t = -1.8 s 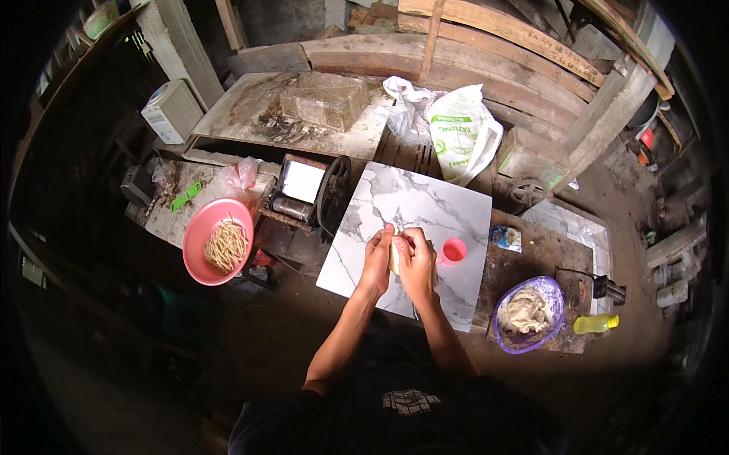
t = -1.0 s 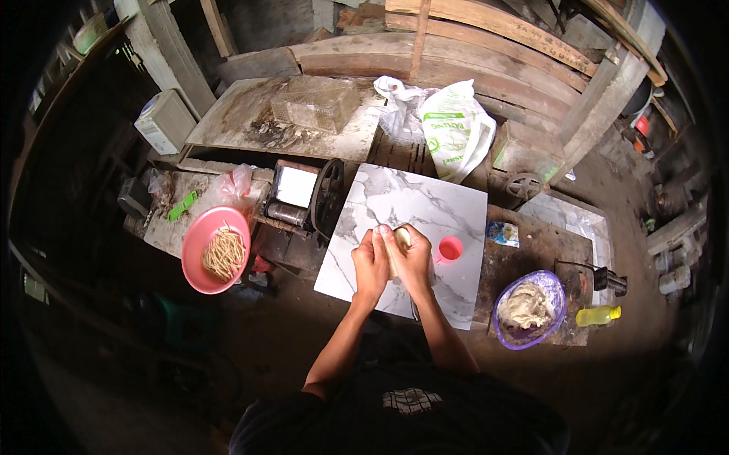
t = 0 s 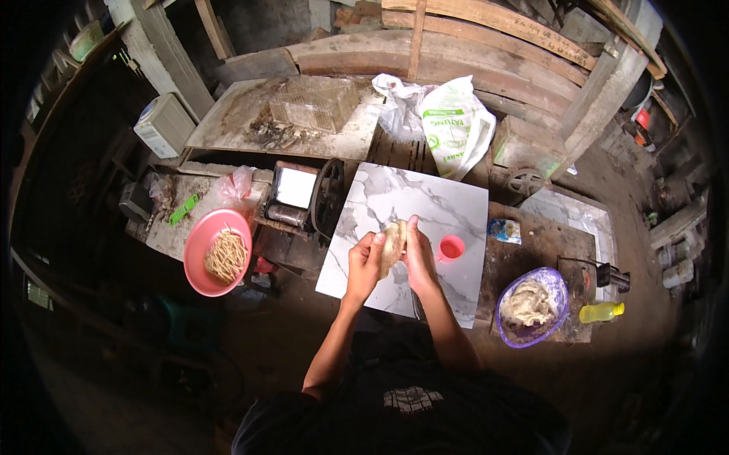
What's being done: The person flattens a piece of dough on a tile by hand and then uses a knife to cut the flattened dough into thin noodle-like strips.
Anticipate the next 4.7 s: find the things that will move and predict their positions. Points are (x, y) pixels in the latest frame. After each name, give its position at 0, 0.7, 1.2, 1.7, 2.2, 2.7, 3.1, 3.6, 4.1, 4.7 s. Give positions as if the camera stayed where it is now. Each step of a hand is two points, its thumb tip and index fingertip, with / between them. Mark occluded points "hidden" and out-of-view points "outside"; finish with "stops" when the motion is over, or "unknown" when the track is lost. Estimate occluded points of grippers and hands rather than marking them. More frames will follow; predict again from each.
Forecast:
small piece of pale dough: (392, 245) (380, 250) (380, 261) (401, 242) (395, 253) (378, 229) (350, 194) (357, 192) (369, 223) (399, 227)
left hand: (381, 238)/(387, 255) (371, 239)/(378, 241) (373, 230)/(375, 236) (353, 226)/(378, 234) (377, 231)/(383, 240) (362, 233)/(371, 251) (379, 256)/(384, 265) (379, 273)/(384, 264) (401, 286)/(403, 271) (378, 280)/(371, 257)
right hand: (407, 224)/(397, 237) (391, 241)/(390, 242) (385, 234)/(395, 244) (404, 230)/(407, 240) (392, 230)/(395, 245) (397, 231)/(397, 242) (390, 255)/(393, 260) (401, 277)/(400, 269) (430, 297)/(434, 289) (422, 272)/(452, 260)

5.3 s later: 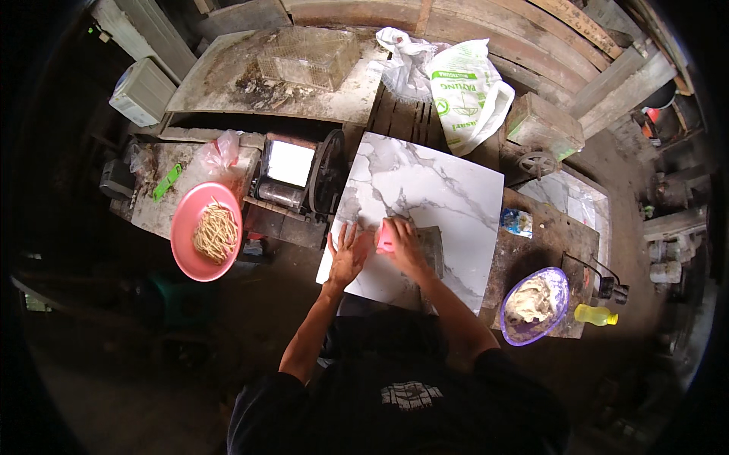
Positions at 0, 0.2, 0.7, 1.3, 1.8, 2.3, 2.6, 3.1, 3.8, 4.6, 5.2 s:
small piece of pale dough: (383, 236) (374, 237) (374, 237) (374, 237) (374, 237) (374, 237) (374, 237) (374, 237) (366, 238) (371, 227) (376, 224)
pink plastic cup: (386, 238) (392, 220) (382, 237) (386, 228) (375, 243) (380, 237) (373, 245) (389, 231) (391, 234) (382, 244) (388, 237)
left hand: (365, 256)/(362, 236) (371, 255)/(372, 237) (376, 255)/(379, 238) (373, 248)/(376, 232) (369, 248)/(375, 232) (365, 246)/(371, 230) (363, 248)/(368, 234) (372, 247)/(375, 231) (384, 249)/(390, 228) (380, 250)/(389, 232) (377, 251)/(388, 231)
right hand: (381, 251)/(386, 222) (391, 242)/(397, 212) (389, 252)/(395, 225) (389, 248)/(395, 217) (377, 261)/(385, 233) (382, 253)/(391, 224) (378, 263)/(385, 233) (393, 246)/(407, 218) (396, 248)/(400, 219) (391, 260)/(397, 232) (390, 251)/(398, 225)

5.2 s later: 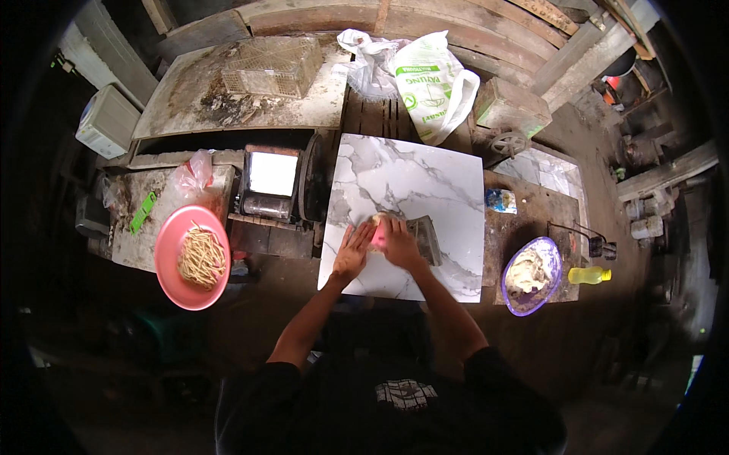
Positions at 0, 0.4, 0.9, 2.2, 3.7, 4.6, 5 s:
pink plastic cup: (380, 234) (376, 243) (376, 248) (388, 234) (391, 246) (388, 244) (396, 238)
left hand: (365, 252)/(373, 231) (362, 253)/(371, 231) (364, 254)/(372, 233) (379, 259)/(377, 229) (376, 255)/(376, 227) (372, 251)/(378, 230) (371, 248)/(375, 228)
right hand: (378, 251)/(382, 223) (375, 256)/(379, 230) (374, 264)/(378, 238) (387, 248)/(390, 222) (386, 259)/(393, 236) (383, 260)/(389, 231) (391, 255)/(399, 226)

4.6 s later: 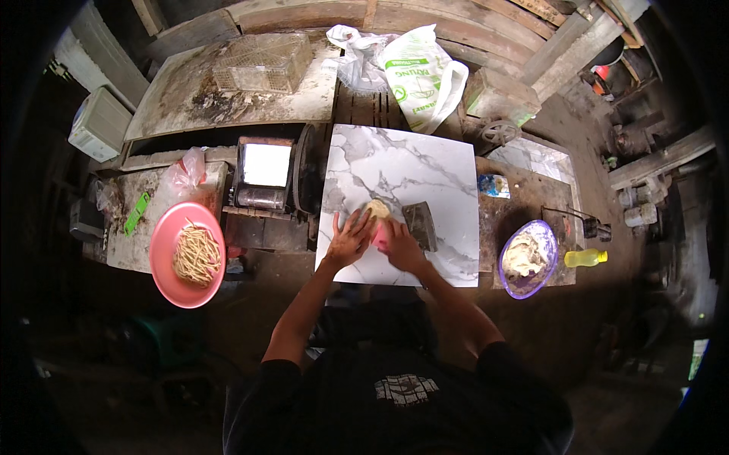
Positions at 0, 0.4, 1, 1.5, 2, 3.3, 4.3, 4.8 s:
pink plastic cup: (383, 235) (390, 230) (387, 235) (368, 238) (372, 227) (357, 232) (370, 225) (382, 223)
left hand: (367, 244)/(372, 222) (366, 241)/(370, 221) (368, 242)/(371, 222) (354, 238)/(355, 216) (354, 239)/(359, 218) (341, 236)/(345, 215) (346, 234)/(352, 224) (364, 238)/(362, 219)
right hand: (378, 252)/(383, 223) (385, 247)/(393, 218) (385, 252)/(393, 226) (370, 255)/(365, 230) (372, 243)/(374, 217) (356, 249)/(350, 226) (367, 240)/(368, 216) (378, 237)/(378, 208)

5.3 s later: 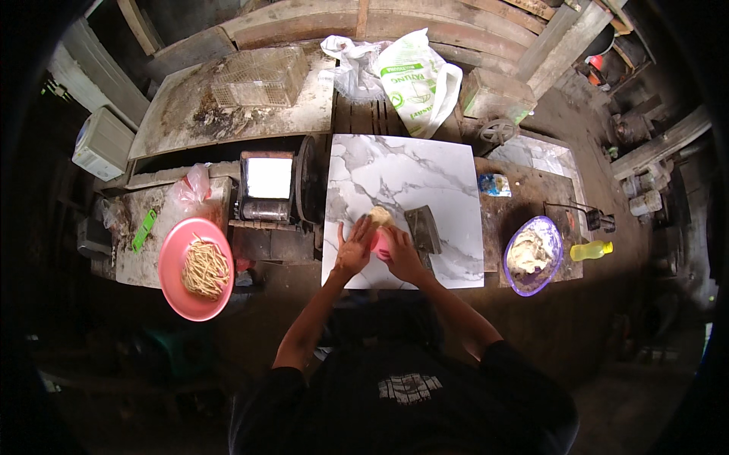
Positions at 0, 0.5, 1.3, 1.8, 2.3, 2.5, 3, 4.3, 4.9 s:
small piece of pale dough: (379, 217) (379, 223) (379, 230) (383, 237) (382, 236) (384, 234) (381, 219) (383, 241) (387, 235)
pink plastic cup: (382, 243) (387, 238) (386, 226) (388, 221) (390, 215) (390, 213) (380, 235) (381, 222) (383, 212)
left hand: (367, 246)/(374, 226) (381, 259)/(373, 237) (375, 253)/(373, 236) (376, 256)/(374, 241) (377, 255)/(375, 240) (377, 254)/(376, 239) (369, 254)/(365, 232) (375, 257)/(370, 236) (376, 255)/(371, 236)
right hand: (382, 255)/(388, 228) (386, 254)/(390, 226) (384, 243)/(389, 215) (389, 241)/(392, 209) (391, 237)/(393, 203) (392, 235)/(393, 201) (376, 250)/(381, 221) (378, 242)/(381, 211) (381, 228)/(382, 201)

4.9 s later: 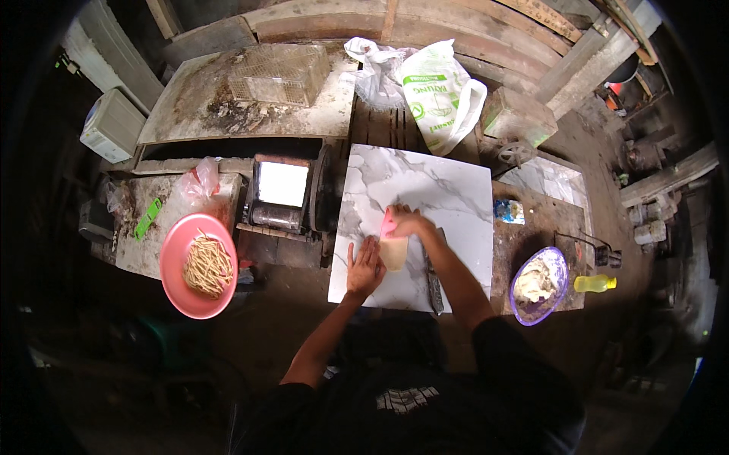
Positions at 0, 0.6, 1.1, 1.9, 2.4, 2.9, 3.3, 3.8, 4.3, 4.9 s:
small piece of pale dough: (393, 250) (385, 257) (389, 258) (385, 257) (390, 249) (386, 236) (385, 238) (383, 239) (384, 258) (387, 260)
pink plastic cup: (390, 223) (385, 236) (379, 241) (380, 238) (390, 223) (395, 244) (395, 247) (392, 245) (392, 235) (388, 239)
left hand: (379, 266)/(376, 247) (374, 267)/(369, 246) (375, 266)/(367, 243) (378, 269)/(368, 246) (381, 265)/(372, 241) (382, 270)/(386, 252) (383, 273)/(385, 254) (380, 277)/(384, 258) stops
right hand: (387, 239)/(389, 211) (381, 257)/(388, 222) (377, 260)/(375, 230) (377, 257)/(382, 226) (386, 240)/(393, 209) (392, 254)/(396, 235) (390, 252)/(396, 239) (387, 243)/(394, 242) (391, 230)/(396, 234) (395, 225)/(397, 234)

